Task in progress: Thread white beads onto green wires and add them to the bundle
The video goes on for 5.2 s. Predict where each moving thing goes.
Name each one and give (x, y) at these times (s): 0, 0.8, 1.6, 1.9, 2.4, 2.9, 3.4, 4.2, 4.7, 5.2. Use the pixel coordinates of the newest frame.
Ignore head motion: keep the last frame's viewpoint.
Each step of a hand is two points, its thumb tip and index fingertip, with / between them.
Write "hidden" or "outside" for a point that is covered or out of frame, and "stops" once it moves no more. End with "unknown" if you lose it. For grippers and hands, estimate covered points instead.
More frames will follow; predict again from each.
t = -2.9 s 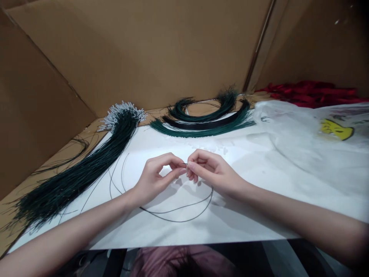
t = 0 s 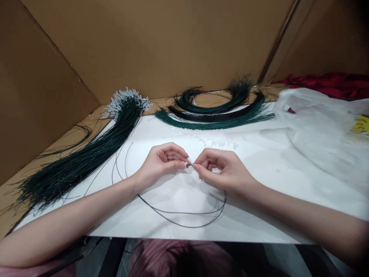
left hand: (187, 166)/(185, 157) (188, 168)/(186, 159) (190, 169)/(187, 161) (190, 170)/(188, 160) (191, 169)/(189, 162) (193, 169)/(192, 160) (190, 165)/(189, 157) (189, 162)/(187, 154) (163, 131)/(164, 130) (168, 137)/(164, 138)
right hand: (196, 169)/(197, 172) (197, 170)/(197, 173) (199, 171)/(198, 174) (198, 170)/(197, 174) (198, 171)/(197, 174) (196, 170)/(198, 164) (194, 168)/(194, 167) (193, 169)/(199, 172) (194, 167)/(197, 170) (194, 168)/(198, 168)

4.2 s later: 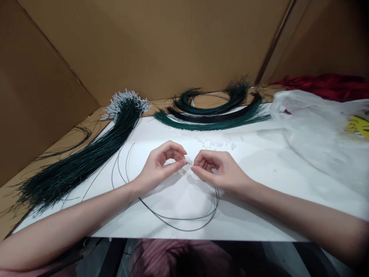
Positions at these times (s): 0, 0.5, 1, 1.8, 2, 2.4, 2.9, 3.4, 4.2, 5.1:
small white bead: hidden hidden (165, 138) (187, 163) stops
left hand: (188, 163)/(186, 155) (162, 133)/(163, 131) (167, 138)/(164, 139) (187, 166)/(187, 159) (187, 165)/(186, 159) (186, 169)/(185, 161) (186, 169)/(185, 160) (186, 169)/(186, 160) (187, 170)/(186, 160) (187, 169)/(185, 163)

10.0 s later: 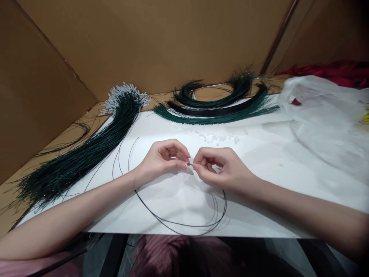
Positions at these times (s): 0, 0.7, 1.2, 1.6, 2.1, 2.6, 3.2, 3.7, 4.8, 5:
pair of thin green wires: (165, 222) (165, 223) (165, 222) (164, 222) (164, 223) (164, 223) (160, 218) (151, 218) (160, 221) (160, 221)
small white bead: hidden hidden hidden hidden hidden hidden hidden (193, 130) (190, 155) (188, 158)
left hand: (189, 168)/(187, 158) (192, 169)/(189, 159) (190, 164)/(190, 156) (189, 159)/(191, 154) (190, 163)/(193, 156) (189, 161)/(190, 154) (185, 146)/(187, 144) (191, 130)/(191, 130) (182, 163)/(190, 155) (182, 163)/(189, 159)
right hand: (198, 170)/(199, 173) (196, 170)/(198, 173) (197, 168)/(198, 171) (196, 167)/(197, 170) (196, 168)/(196, 169) (201, 165)/(195, 167) (194, 163)/(195, 168) (191, 160)/(198, 164) stops

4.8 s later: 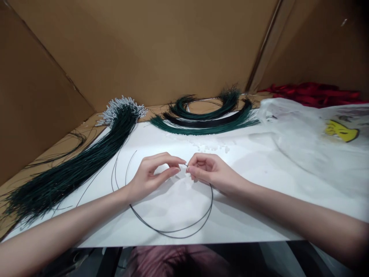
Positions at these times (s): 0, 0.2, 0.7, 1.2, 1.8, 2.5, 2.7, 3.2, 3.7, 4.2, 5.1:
small white bead: (184, 164) (183, 167) (181, 168) (180, 172) stops
right hand: (186, 171)/(190, 172) (185, 171)/(189, 172) (185, 172)/(189, 174) (186, 176)/(189, 176) (188, 179)/(190, 179) stops

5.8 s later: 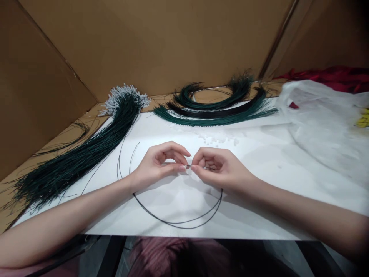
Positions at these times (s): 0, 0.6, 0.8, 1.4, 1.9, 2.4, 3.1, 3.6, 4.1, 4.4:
left hand: (186, 170)/(188, 157) (187, 165)/(188, 164) (187, 166)/(188, 165) (185, 166)/(188, 168) (185, 163)/(186, 161) (185, 166)/(186, 159) (187, 167)/(186, 166) stops

